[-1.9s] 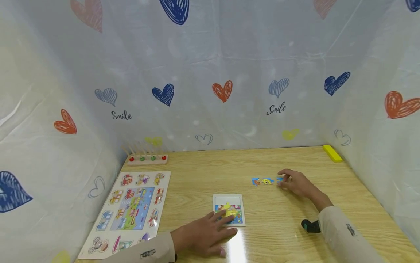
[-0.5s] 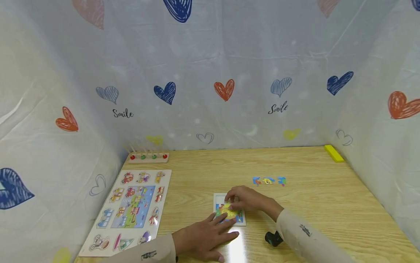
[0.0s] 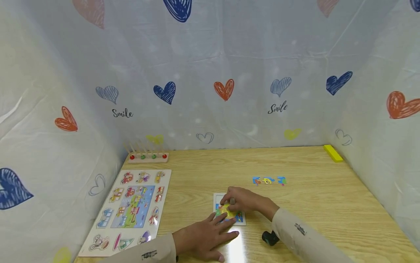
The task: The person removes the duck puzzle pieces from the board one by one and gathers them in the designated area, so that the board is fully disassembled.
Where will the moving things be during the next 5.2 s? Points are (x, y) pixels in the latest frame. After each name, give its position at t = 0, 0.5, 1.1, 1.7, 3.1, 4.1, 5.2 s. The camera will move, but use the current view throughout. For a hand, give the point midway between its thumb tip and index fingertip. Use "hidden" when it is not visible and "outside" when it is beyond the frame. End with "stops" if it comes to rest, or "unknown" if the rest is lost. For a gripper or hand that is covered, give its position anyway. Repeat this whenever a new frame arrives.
blue and orange puzzle piece: (220, 207) (221, 207) (221, 206) (224, 199) (253, 193) (259, 194) (259, 193)
right hand: (223, 208) (223, 209) (222, 208) (223, 203) (252, 191) (259, 196) (259, 195)

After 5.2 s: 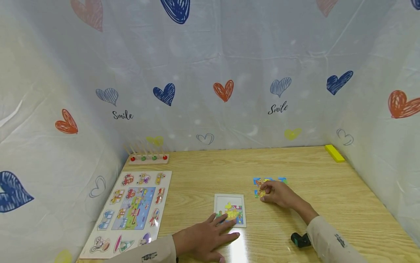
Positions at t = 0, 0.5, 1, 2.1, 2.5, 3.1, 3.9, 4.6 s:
right hand: (259, 196) (260, 195) (260, 195) (251, 196) (239, 200) (230, 206) (229, 207) (227, 209)

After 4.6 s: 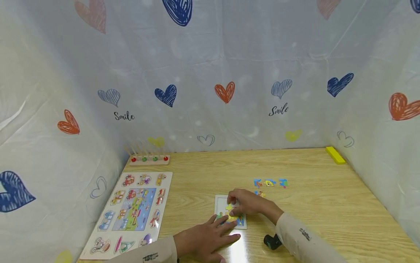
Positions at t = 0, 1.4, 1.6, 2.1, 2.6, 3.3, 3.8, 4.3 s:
yellow puzzle piece: (230, 210) (230, 209) (230, 209) (230, 209) (230, 206) (239, 200) (247, 197) (259, 197)
right hand: (227, 210) (227, 209) (227, 209) (227, 209) (228, 206) (236, 201) (245, 196) (257, 194)

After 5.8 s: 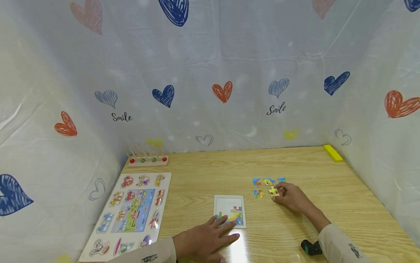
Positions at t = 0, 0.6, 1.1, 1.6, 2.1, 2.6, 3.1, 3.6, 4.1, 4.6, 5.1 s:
right hand: (272, 194) (271, 194) (270, 194) (270, 194) (254, 199) (237, 210) (234, 212) stops

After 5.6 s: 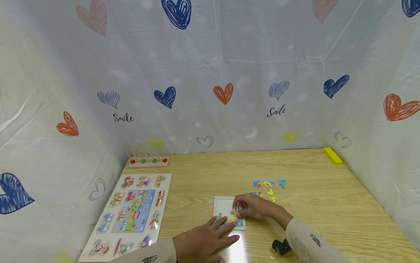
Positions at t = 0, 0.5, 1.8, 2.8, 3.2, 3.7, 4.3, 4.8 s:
pink, blue and yellow puzzle piece: (238, 210) (237, 208) (267, 195) (288, 195) stops
right hand: (234, 214) (234, 208) (264, 197) (283, 194) (286, 197) stops

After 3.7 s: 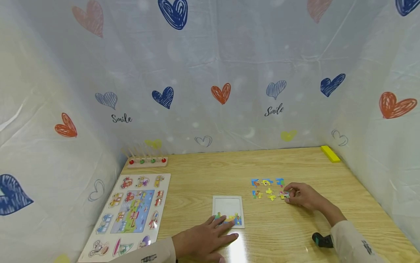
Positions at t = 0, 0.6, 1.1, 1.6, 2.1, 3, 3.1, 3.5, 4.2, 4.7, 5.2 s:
right hand: (283, 196) (283, 196) (284, 196) (283, 195) (276, 192) (236, 202) (231, 204) (220, 211) (219, 213) stops

